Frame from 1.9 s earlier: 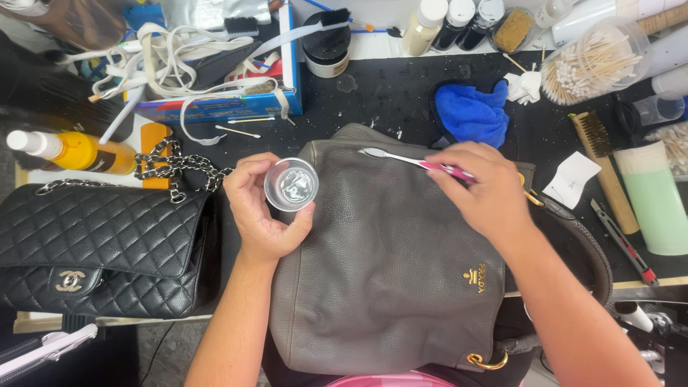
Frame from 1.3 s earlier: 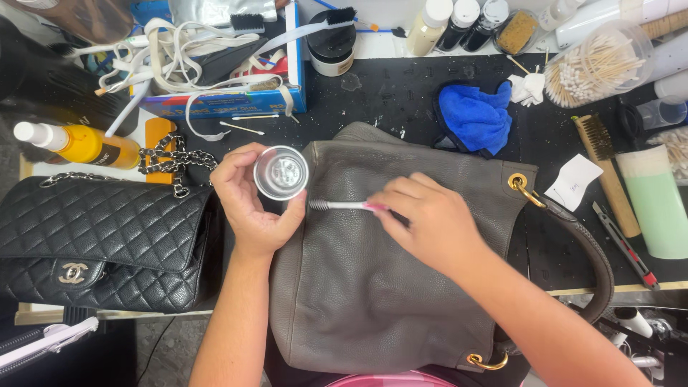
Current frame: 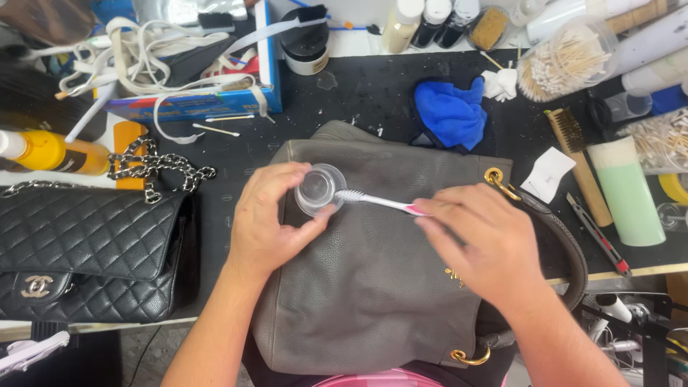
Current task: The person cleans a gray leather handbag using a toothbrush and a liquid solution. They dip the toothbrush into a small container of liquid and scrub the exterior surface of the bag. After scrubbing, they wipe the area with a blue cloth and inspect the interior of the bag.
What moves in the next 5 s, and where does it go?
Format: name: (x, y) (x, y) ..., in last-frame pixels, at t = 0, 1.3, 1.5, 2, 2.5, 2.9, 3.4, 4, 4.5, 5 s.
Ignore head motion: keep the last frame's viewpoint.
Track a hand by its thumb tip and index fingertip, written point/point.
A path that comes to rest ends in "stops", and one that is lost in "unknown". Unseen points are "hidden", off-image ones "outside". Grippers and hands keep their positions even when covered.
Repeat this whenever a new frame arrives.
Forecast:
pink and white toothbrush: (396, 204) (401, 258) (413, 207) (372, 245) (397, 192) (423, 204) (411, 246) (470, 217) (532, 207) (528, 197)
small clear plastic cup: (320, 189) (292, 200) (288, 198) (276, 200) (275, 198) (277, 197) (278, 199) (422, 202) (436, 189) (431, 183)
left hand: (331, 207)/(297, 175) (310, 214)/(264, 186) (308, 213)/(259, 186) (298, 214)/(242, 190) (298, 212)/(242, 188) (298, 213)/(244, 186) (299, 213)/(245, 187) (420, 227)/(418, 176) (434, 211)/(430, 159) (434, 209)/(418, 154)
right hand: (422, 218)/(421, 202) (417, 262)/(411, 251) (425, 223)/(424, 212) (388, 247)/(382, 238) (410, 207)/(408, 195) (434, 222)/(432, 210) (427, 251)/(425, 239) (492, 235)/(491, 222) (541, 223)/(548, 215) (528, 218)/(535, 222)

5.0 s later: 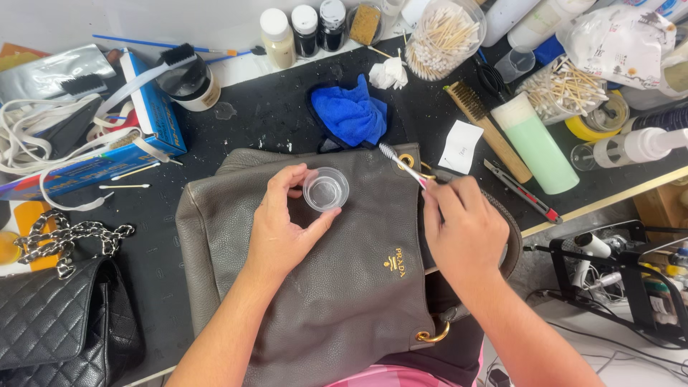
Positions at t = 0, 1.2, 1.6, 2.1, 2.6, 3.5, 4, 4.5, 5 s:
pink and white toothbrush: (417, 177) (399, 223) (324, 251) (251, 234) (253, 282) (310, 242) (312, 240) (324, 271) (340, 232)
small clear plastic cup: (325, 189) (334, 207) (275, 243) (136, 292) (154, 278) (223, 269) (237, 261) (195, 266) (194, 267)
left hand: (337, 212)/(302, 166) (341, 229)/(317, 184) (287, 259)/(258, 225) (167, 298)/(81, 291) (182, 287)/(107, 277) (243, 283)/(193, 258) (256, 275)/(213, 252) (221, 276)/(157, 257) (220, 276)/(158, 256)
right hand: (423, 197)/(429, 199) (422, 235)/(420, 223) (349, 263)/(343, 249) (270, 245)/(274, 242) (274, 280)/(276, 276) (329, 250)/(323, 238) (329, 251)/(323, 241) (340, 265)/(343, 259) (354, 247)/(360, 245)

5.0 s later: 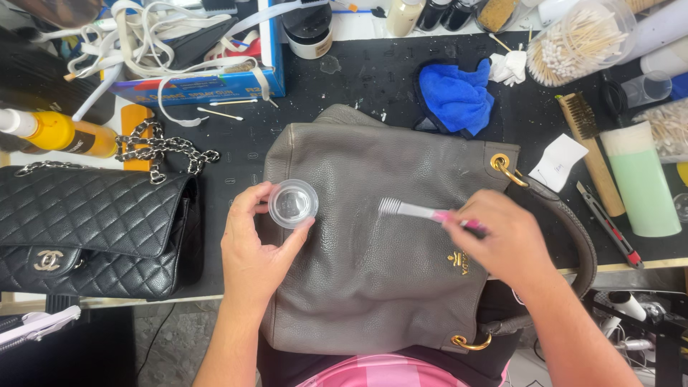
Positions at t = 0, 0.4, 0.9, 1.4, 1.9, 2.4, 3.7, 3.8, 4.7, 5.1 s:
pink and white toothbrush: (432, 214) (458, 223) (432, 225) (448, 230) (430, 257) (479, 223) (476, 266) (484, 234) (514, 239) (497, 241)
small clear plastic cup: (292, 204) (295, 202) (369, 220) (369, 203) (336, 193) (363, 200) (373, 186) (373, 185) (414, 204) (460, 210)
left hand: (310, 221)/(267, 184) (310, 220)/(269, 183) (372, 240)/(362, 197) (373, 225)/(363, 182) (345, 216)/(315, 171) (367, 224)/(349, 171) (374, 208)/(367, 163) (375, 207)/(366, 163) (410, 225)/(412, 172) (444, 226)/(472, 185)
right hand: (442, 233)/(450, 233) (468, 241)/(474, 237) (454, 242)/(464, 238) (461, 246)/(459, 234) (447, 259)/(460, 259) (494, 240)/(500, 234) (495, 274)/(496, 268) (495, 254)/(503, 251) (529, 254)/(538, 247) (511, 259)/(521, 255)

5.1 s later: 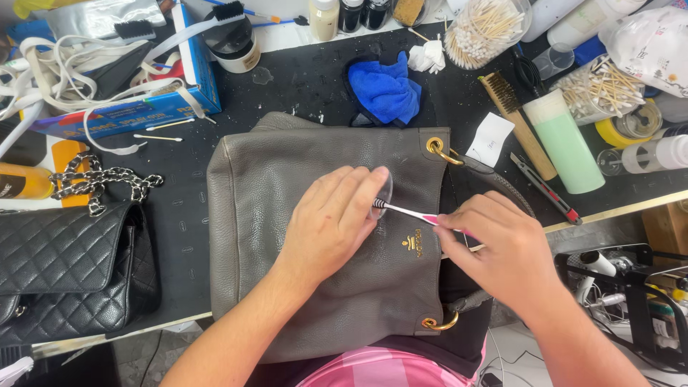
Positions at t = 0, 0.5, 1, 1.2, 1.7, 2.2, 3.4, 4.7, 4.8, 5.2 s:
pink and white toothbrush: (426, 217) (451, 207) (434, 240) (467, 226) (465, 215) (457, 223) (473, 223) (315, 219) (327, 196) (311, 172)
small clear plastic cup: (380, 193) (319, 169) (313, 171) (312, 170) (354, 193) (414, 196) (349, 185) (264, 200) (248, 196) (235, 195)
left hand: (373, 212)/(381, 168) (326, 188)/(307, 147) (321, 190)/(300, 151) (320, 188)/(298, 149) (355, 215)/(348, 166) (408, 218)/(423, 174) (352, 208)/(341, 157) (280, 217)/(237, 179) (266, 212)/(215, 174) (256, 210)/(198, 175)
right hand: (441, 231)/(448, 226) (463, 223)/(468, 217) (449, 247)/(454, 239) (480, 237)/(484, 229) (477, 228)/(483, 219) (471, 239)/(470, 225) (482, 234)/(479, 224) (333, 232)/(327, 219) (342, 211)/(338, 198) (325, 190)/(323, 179)

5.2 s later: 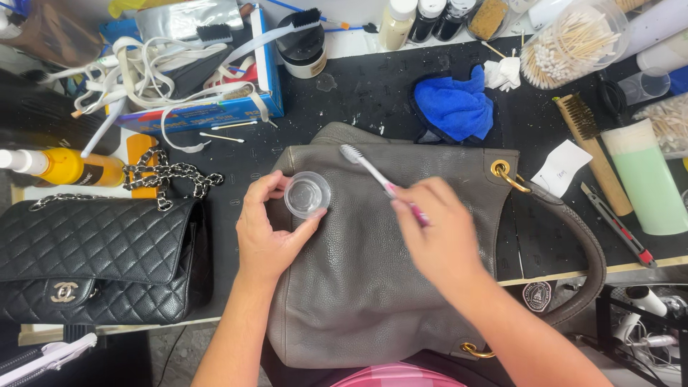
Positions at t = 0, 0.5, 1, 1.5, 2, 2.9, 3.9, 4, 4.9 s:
pink and white toothbrush: (385, 183) (389, 176) (444, 182) (439, 190) (356, 225) (338, 230) (368, 213) (377, 203) (404, 224)
small clear plastic cup: (306, 196) (307, 195) (306, 196) (291, 197) (311, 224) (254, 230) (262, 232) (272, 233) (324, 217)
left hand: (322, 212)/(276, 173) (321, 212)/(281, 175) (321, 212)/(279, 177) (311, 214)/(253, 181) (325, 236)/(288, 212) (275, 240)/(218, 223) (281, 242)/(229, 226) (288, 245)/(238, 225) (321, 222)/(324, 199)
right hand: (398, 203)/(396, 191) (400, 197)/(399, 187) (448, 200)/(448, 192) (452, 210)/(455, 204) (387, 253)/(374, 234) (360, 231)/(352, 225) (391, 228)/(384, 219) (401, 226)/(393, 212) (421, 236)/(411, 225)

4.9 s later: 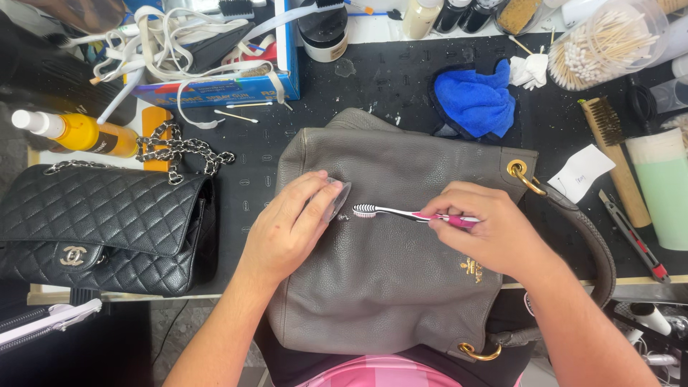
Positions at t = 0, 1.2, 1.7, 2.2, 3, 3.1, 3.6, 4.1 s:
pink and white toothbrush: (416, 215) (359, 207) (379, 211) (389, 245) (354, 216) (361, 243) (395, 214) (369, 174)
small clear plastic cup: (335, 201) (247, 151) (257, 145) stops
left hand: (331, 206)/(337, 183) (265, 169)/(217, 135) (270, 162)/(224, 120) (286, 211)/(270, 197) (275, 206)/(282, 202) (276, 208)/(281, 203) (276, 207)/(280, 204) (277, 206)/(278, 185)
right hand: (432, 228)/(423, 216) (378, 226)/(376, 221) (404, 229)/(400, 223) (414, 247)/(411, 242) (377, 229)/(374, 223) (386, 244)/(380, 238) (416, 219)/(411, 212) (391, 193)/(385, 185)

